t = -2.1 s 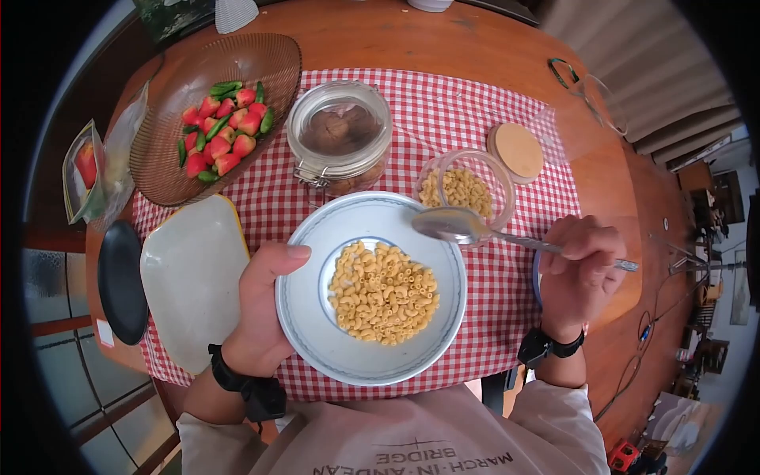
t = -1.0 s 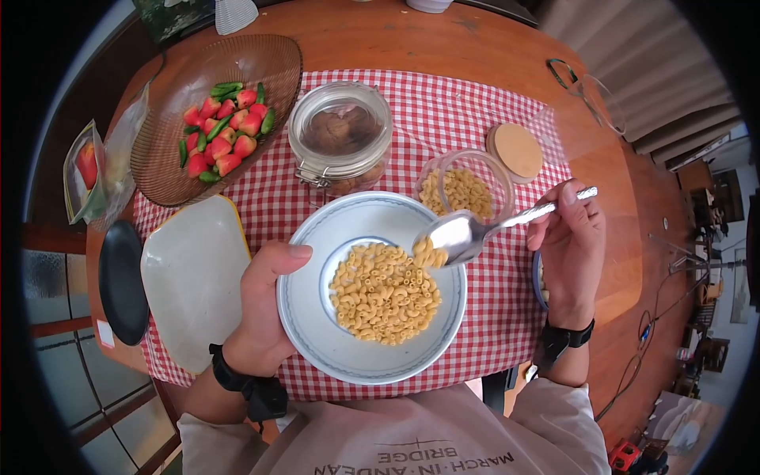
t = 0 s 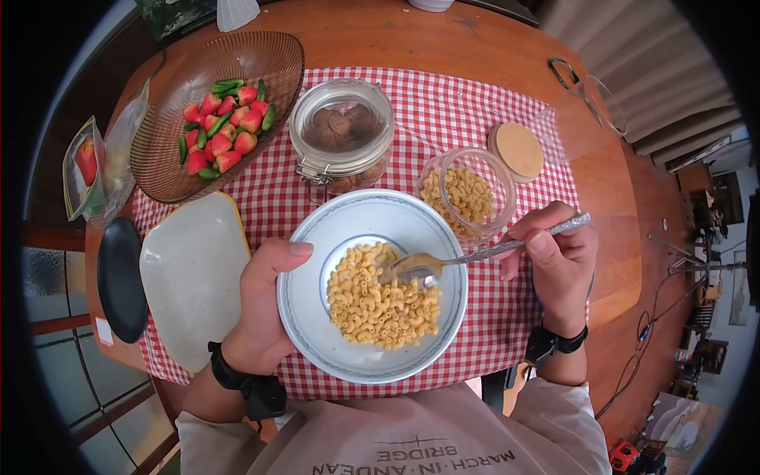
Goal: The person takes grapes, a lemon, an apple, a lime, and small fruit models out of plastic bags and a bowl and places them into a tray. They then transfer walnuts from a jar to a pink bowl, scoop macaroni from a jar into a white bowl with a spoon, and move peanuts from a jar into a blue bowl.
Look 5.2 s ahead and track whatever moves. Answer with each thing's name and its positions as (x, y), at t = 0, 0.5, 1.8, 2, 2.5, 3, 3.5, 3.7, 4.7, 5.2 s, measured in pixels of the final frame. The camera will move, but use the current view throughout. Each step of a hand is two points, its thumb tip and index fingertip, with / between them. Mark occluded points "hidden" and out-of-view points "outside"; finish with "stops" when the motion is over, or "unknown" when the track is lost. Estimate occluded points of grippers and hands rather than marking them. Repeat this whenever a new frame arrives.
metal spoon: (475, 256) (505, 233) (486, 251) (546, 200) (541, 214) (474, 258) (524, 215) (568, 186) (480, 254) (563, 186)
right hand: (532, 235)/(520, 234) (587, 199)/(562, 203) (568, 205)/(544, 214) (619, 203)/(598, 196) (643, 270)/(619, 240) (541, 233)/(515, 232) (602, 199)/(577, 198) (646, 217)/(626, 205) (560, 209)/(531, 224) (639, 221)/(621, 209)

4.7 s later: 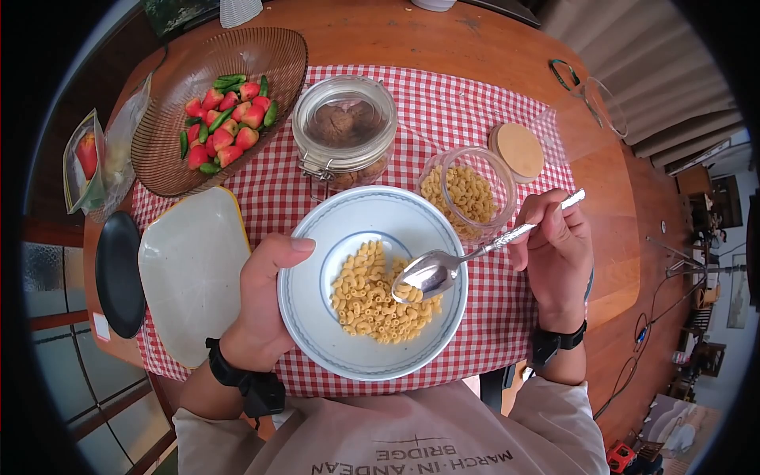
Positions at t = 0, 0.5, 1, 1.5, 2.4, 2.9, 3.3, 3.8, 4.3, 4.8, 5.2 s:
metal spoon: (481, 251) (563, 184) (500, 240) (485, 255) (565, 191) (472, 267) (513, 230) (558, 205) (477, 264) (515, 230) (585, 179)
right hand: (560, 206)/(532, 221) (638, 219)/(621, 208) (574, 277)/(544, 254) (562, 216)/(537, 220) (647, 266)/(625, 238) (546, 238)/(519, 237) (599, 204)/(572, 204) (640, 283)/(617, 249) (542, 253)/(518, 249) (600, 198)/(574, 197) (657, 250)/(639, 224)

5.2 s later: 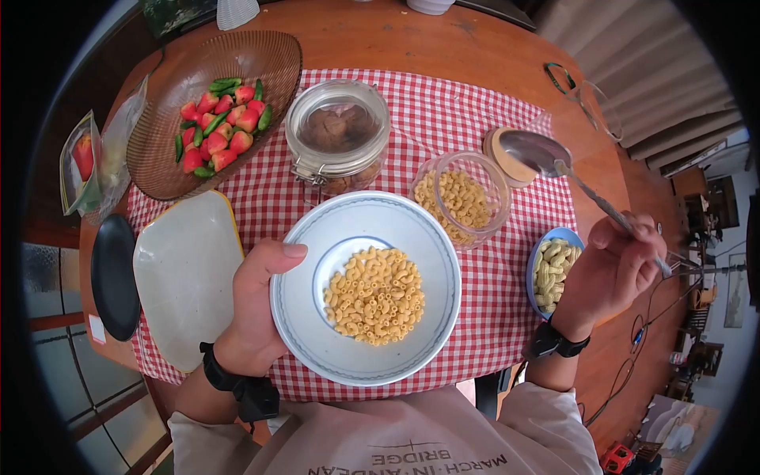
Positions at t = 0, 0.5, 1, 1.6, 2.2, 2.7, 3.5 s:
metal spoon: (579, 183) (475, 265) (492, 243) (549, 206) (466, 263) (554, 193) (474, 260)
right hand: (652, 253)/(634, 227) (539, 261)/(516, 251) (579, 210)/(550, 214) (629, 278)/(606, 247) (544, 218)/(515, 229) (631, 212)/(609, 199) (545, 224)/(518, 231)

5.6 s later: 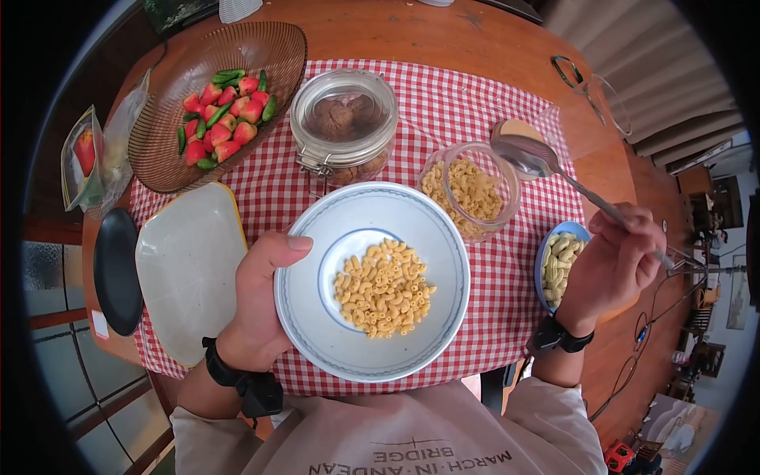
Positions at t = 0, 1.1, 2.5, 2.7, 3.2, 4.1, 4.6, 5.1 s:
metal spoon: (575, 185) (544, 208) (531, 217) (573, 188) (498, 258) (557, 179) (519, 218) (472, 251)
right hand: (650, 238)/(625, 218) (623, 203)/(603, 198) (613, 198)/(588, 196) (649, 220)/(627, 205) (568, 270)/(540, 259) (635, 205)/(613, 192) (600, 260)/(579, 235) (541, 221)/(517, 221)

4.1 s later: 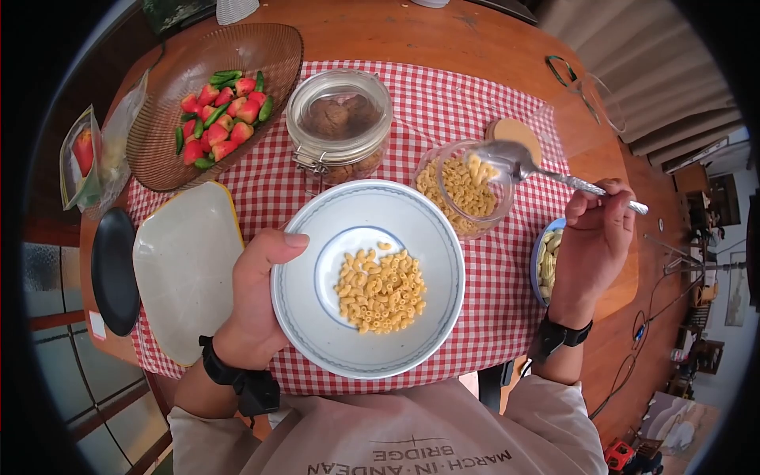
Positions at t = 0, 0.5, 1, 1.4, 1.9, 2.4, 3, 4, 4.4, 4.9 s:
metal spoon: (550, 175) (512, 213) (467, 247) (522, 209) (517, 222) (480, 253) (563, 182) (486, 250) (501, 239) (563, 187)
right hand: (628, 199)/(606, 187) (594, 253)/(573, 228) (534, 216)/(511, 216) (603, 192)/(578, 190) (619, 262)/(591, 234) (556, 211)/(529, 218) (641, 211)/(621, 202) (567, 211)/(540, 219) (589, 209)/(560, 214) (640, 214)/(617, 202)

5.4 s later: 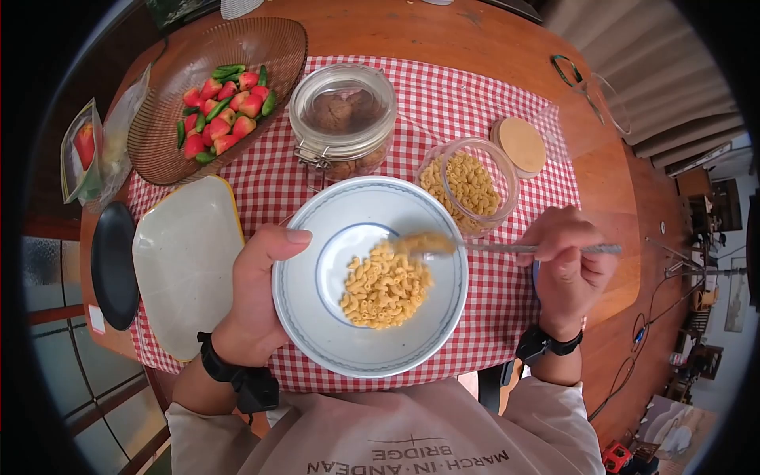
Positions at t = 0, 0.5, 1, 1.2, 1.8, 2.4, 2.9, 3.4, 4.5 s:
metal spoon: (499, 248) (498, 235) (569, 180) (545, 210) (488, 248) (577, 177) (490, 267) (511, 242) (472, 256)
right hand: (573, 267)/(548, 248) (583, 205)/(554, 212) (644, 230)/(621, 217) (634, 266)/(607, 248) (568, 203)/(541, 219) (649, 229)/(628, 217) (567, 258)/(533, 257) (596, 197)/(568, 207) (549, 226)/(517, 236)

